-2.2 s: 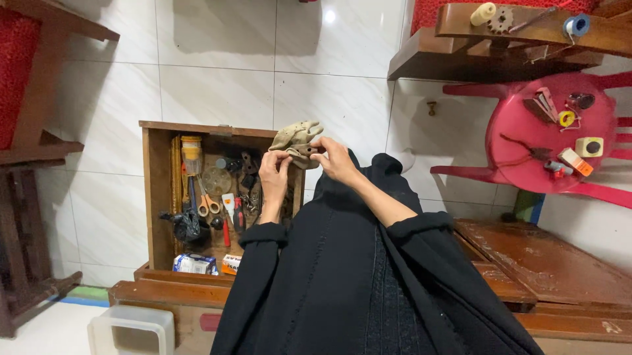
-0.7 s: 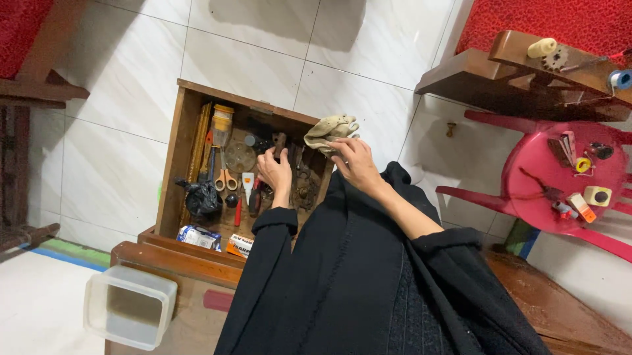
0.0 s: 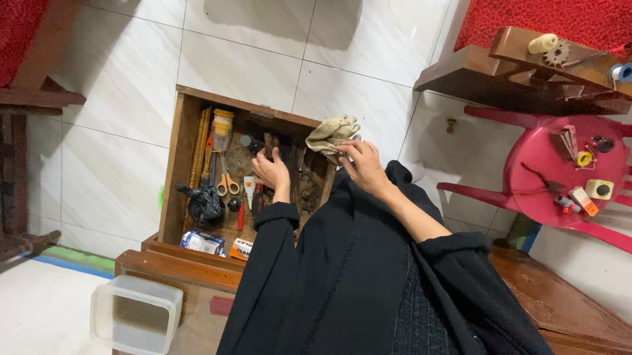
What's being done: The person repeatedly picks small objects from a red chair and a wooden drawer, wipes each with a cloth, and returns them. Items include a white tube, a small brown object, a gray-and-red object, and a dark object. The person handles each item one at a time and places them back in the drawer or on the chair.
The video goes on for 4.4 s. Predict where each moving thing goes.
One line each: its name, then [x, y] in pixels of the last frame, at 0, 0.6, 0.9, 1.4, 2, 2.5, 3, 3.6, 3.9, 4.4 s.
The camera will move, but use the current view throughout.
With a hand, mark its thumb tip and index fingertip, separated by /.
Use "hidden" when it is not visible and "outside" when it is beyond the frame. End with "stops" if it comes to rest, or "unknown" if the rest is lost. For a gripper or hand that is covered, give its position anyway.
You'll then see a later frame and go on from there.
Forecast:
small rusty brown metal piece: [271, 145] [269, 145] [268, 144] [266, 129] stops
beige cloth: [332, 136] [331, 135] [330, 134] [329, 136] [338, 111] stops
left hand: [277, 148]/[265, 150] [270, 149]/[260, 155] [271, 150]/[258, 153] [303, 148]/[295, 138] [380, 135]/[382, 129] [467, 148]/[478, 145] [504, 157]/[512, 158] [516, 163]/[526, 154] [515, 163]/[525, 152] [522, 159]/[529, 147]
right hand: [338, 158]/[334, 148] [339, 158]/[336, 147] [338, 157]/[334, 146] [342, 155]/[340, 145] [410, 144]/[411, 141] [488, 159]/[486, 155] [518, 164]/[516, 161] [513, 175]/[518, 172] [515, 178]/[520, 174] [508, 169]/[513, 168]

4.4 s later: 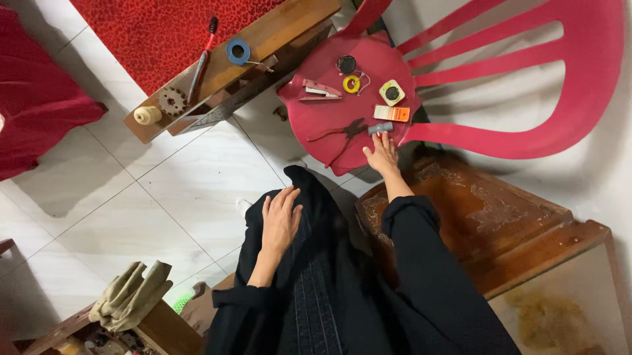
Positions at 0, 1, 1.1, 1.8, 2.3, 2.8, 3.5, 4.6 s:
beige cloth: [129, 297] [129, 297] [129, 297] [129, 297] [129, 297] [129, 297] [142, 295] [130, 305]
gray valve with red handle: [380, 129] [352, 136] [341, 140] [273, 210] [225, 247] [167, 290] [122, 318] [138, 316]
left hand: [302, 207]/[300, 189] [294, 208]/[288, 190] [289, 211]/[283, 192] [260, 246]/[248, 231] [223, 269]/[208, 258] [174, 303]/[172, 301] [151, 300]/[148, 295] [153, 315]/[136, 309]
right hand: [364, 147]/[374, 134] [346, 156]/[354, 140] [337, 161]/[343, 143] [285, 217]/[279, 207] [237, 243]/[230, 239] [173, 286]/[173, 280] [129, 322]/[127, 312] [151, 331]/[148, 318]

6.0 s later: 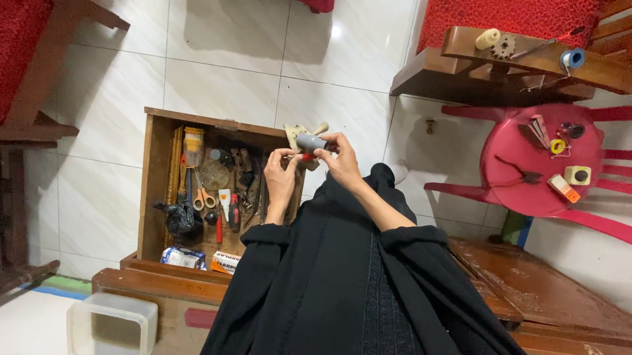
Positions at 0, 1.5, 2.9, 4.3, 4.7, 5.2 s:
gray valve with red handle: [309, 145] [312, 138] [307, 147] [298, 148] [297, 158] [300, 149]
left hand: [303, 156]/[295, 155] [308, 149]/[300, 149] [287, 149]/[277, 149] [283, 156]/[284, 147] [286, 157]/[294, 148] [285, 157]/[288, 149]
right hand: [311, 151]/[320, 136] [322, 139]/[328, 141] [305, 160]/[310, 137] [292, 164]/[294, 146] [301, 163]/[290, 158] [303, 156]/[301, 146]

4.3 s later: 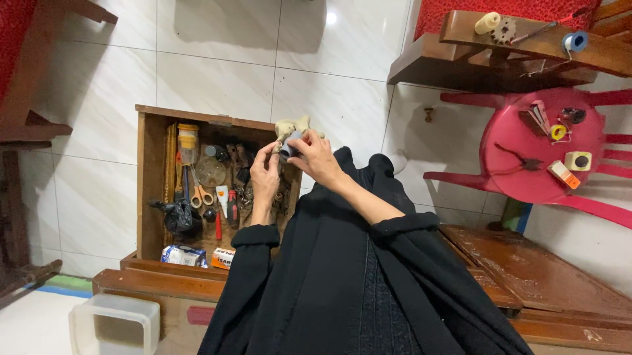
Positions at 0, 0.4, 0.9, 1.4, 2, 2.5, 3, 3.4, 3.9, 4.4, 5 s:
beige cloth: [289, 131] [294, 133] [291, 128] [295, 129] [305, 138] [301, 131] [302, 133] [311, 141] [316, 148] [311, 150] [307, 147]
gray valve with red handle: [291, 145] [291, 155] [294, 145] [299, 149] [266, 159] [248, 172] [235, 165] [234, 146] [236, 144] [226, 146] [216, 129]
left hand: [276, 154]/[277, 144] [280, 154]/[288, 145] [279, 154]/[281, 146] [301, 158]/[284, 135] [272, 162]/[250, 151] [248, 175]/[228, 162] [241, 167]/[219, 164] [240, 144]/[219, 149] [236, 140]/[218, 144] [224, 144]/[210, 152] [247, 154]/[227, 145]
right hand: [287, 161]/[288, 143] [295, 160]/[284, 155] [297, 153]/[294, 143] [303, 150]/[306, 134] [303, 157]/[302, 146] [287, 170]/[279, 159] [282, 176]/[275, 169] [293, 178]/[285, 171] [298, 185]/[294, 179] [298, 184]/[295, 178] [298, 179]/[297, 173]

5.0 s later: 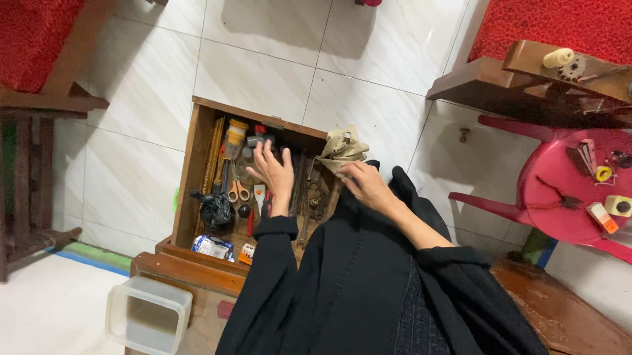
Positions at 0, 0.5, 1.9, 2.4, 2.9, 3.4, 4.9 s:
beige cloth: [343, 148] [334, 132] [334, 132] [334, 132] [334, 132] [334, 132] [379, 131]
metal gear: [571, 67] [571, 67] [571, 67] [571, 67] outside outside [433, 136]
left hand: [287, 149]/[269, 139] [336, 152]/[327, 137] [536, 117]/[543, 98] [535, 114]/[534, 95] [527, 113]/[523, 93] [521, 115]/[519, 97] [383, 156]/[380, 145]
right hand: [341, 179]/[341, 173] [383, 166]/[378, 164] [563, 87]/[581, 69] [553, 58]/[574, 30] [565, 51]/[587, 22] [572, 66]/[605, 37] [400, 157]/[403, 137]

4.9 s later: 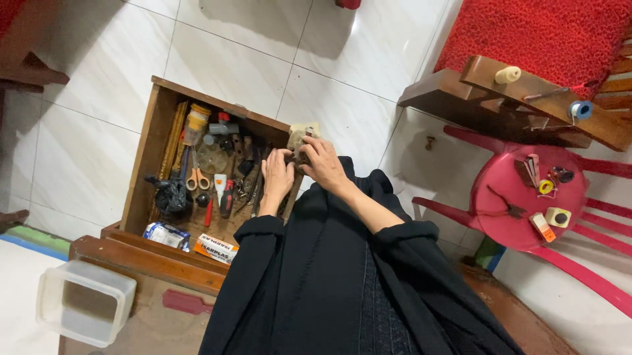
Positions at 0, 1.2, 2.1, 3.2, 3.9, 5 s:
metal gear: [302, 151] [305, 163] [296, 155] [300, 160] [305, 158] [307, 154]
right hand: [301, 167]/[300, 148] [300, 171]/[307, 158] [304, 169]/[306, 139] [306, 174]/[307, 144] [306, 170]/[317, 145] [304, 170]/[317, 141]

